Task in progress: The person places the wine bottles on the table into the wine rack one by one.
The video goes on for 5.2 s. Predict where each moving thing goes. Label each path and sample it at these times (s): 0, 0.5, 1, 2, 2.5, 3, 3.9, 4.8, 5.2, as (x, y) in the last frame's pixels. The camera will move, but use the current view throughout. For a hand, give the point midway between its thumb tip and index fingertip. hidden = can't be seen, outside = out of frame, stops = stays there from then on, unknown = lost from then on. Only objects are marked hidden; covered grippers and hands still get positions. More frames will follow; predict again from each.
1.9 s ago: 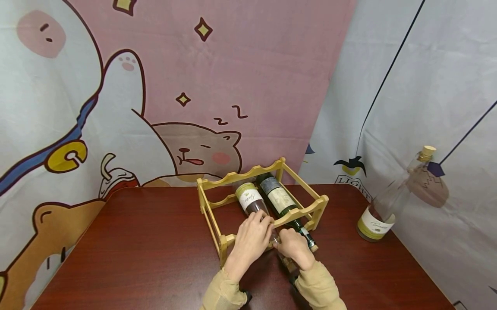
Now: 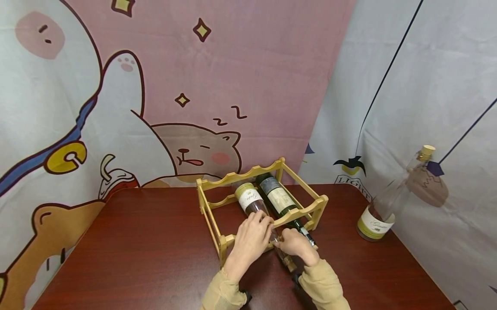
right hand: (282, 247) (283, 247) (296, 239) (343, 203) (375, 196) (403, 193) (406, 183) (401, 181) (401, 182)

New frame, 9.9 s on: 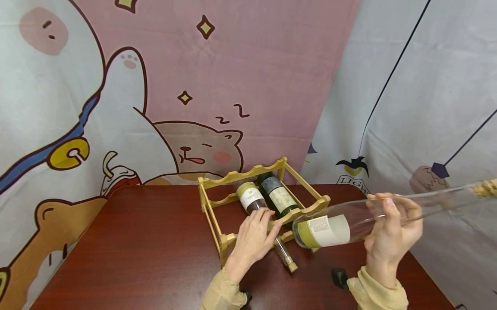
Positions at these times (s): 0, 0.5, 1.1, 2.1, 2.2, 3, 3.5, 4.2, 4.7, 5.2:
clear wine bottle with white and yellow label: (381, 217) (372, 217) (362, 217) (349, 218) (349, 219) (344, 219) (338, 216) (325, 214) (319, 211) (316, 213)
left hand: (281, 219) (288, 222) (297, 229) (302, 234) (302, 235) (299, 235) (296, 234) (285, 229) (280, 227) (278, 227)
right hand: (394, 199) (385, 200) (373, 201) (358, 201) (358, 201) (355, 202) (351, 199) (337, 199) (355, 205) (362, 199)

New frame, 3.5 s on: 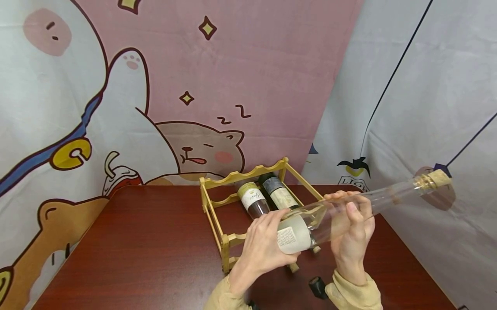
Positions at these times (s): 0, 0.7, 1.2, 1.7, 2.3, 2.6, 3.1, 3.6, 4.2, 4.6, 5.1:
clear wine bottle with white and yellow label: (340, 216) (327, 215) (320, 211) (318, 213) (318, 218) (316, 219) (316, 223) (315, 227) (317, 231) (319, 235) (322, 239)
left hand: (297, 234) (286, 230) (281, 228) (279, 227) (279, 229) (278, 229) (278, 231) (278, 232) (279, 234) (281, 236) (286, 238)
right hand: (353, 200) (338, 200) (357, 206) (364, 200) (350, 199) (347, 201) (346, 205) (347, 214) (354, 228) (357, 231) (362, 238)

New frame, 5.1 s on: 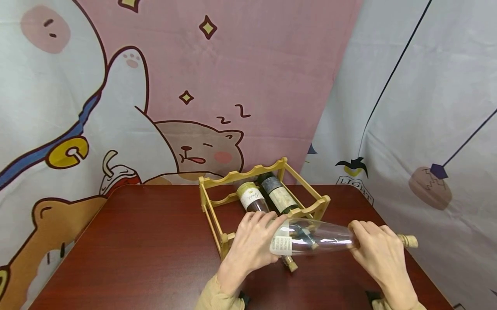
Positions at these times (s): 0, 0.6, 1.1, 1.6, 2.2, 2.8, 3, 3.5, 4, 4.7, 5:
clear wine bottle with white and yellow label: (322, 238) (324, 243) (326, 256) (321, 263) (312, 268) (302, 266) (300, 265) (291, 262) (283, 260) (272, 258) (266, 257)
left hand: (285, 237) (293, 240) (268, 226) (262, 230) (258, 233) stops
right hand: (361, 237) (363, 250) (368, 264) (361, 271) (349, 276) (339, 279) (335, 281) (323, 283) (311, 281) (300, 283) (292, 280)

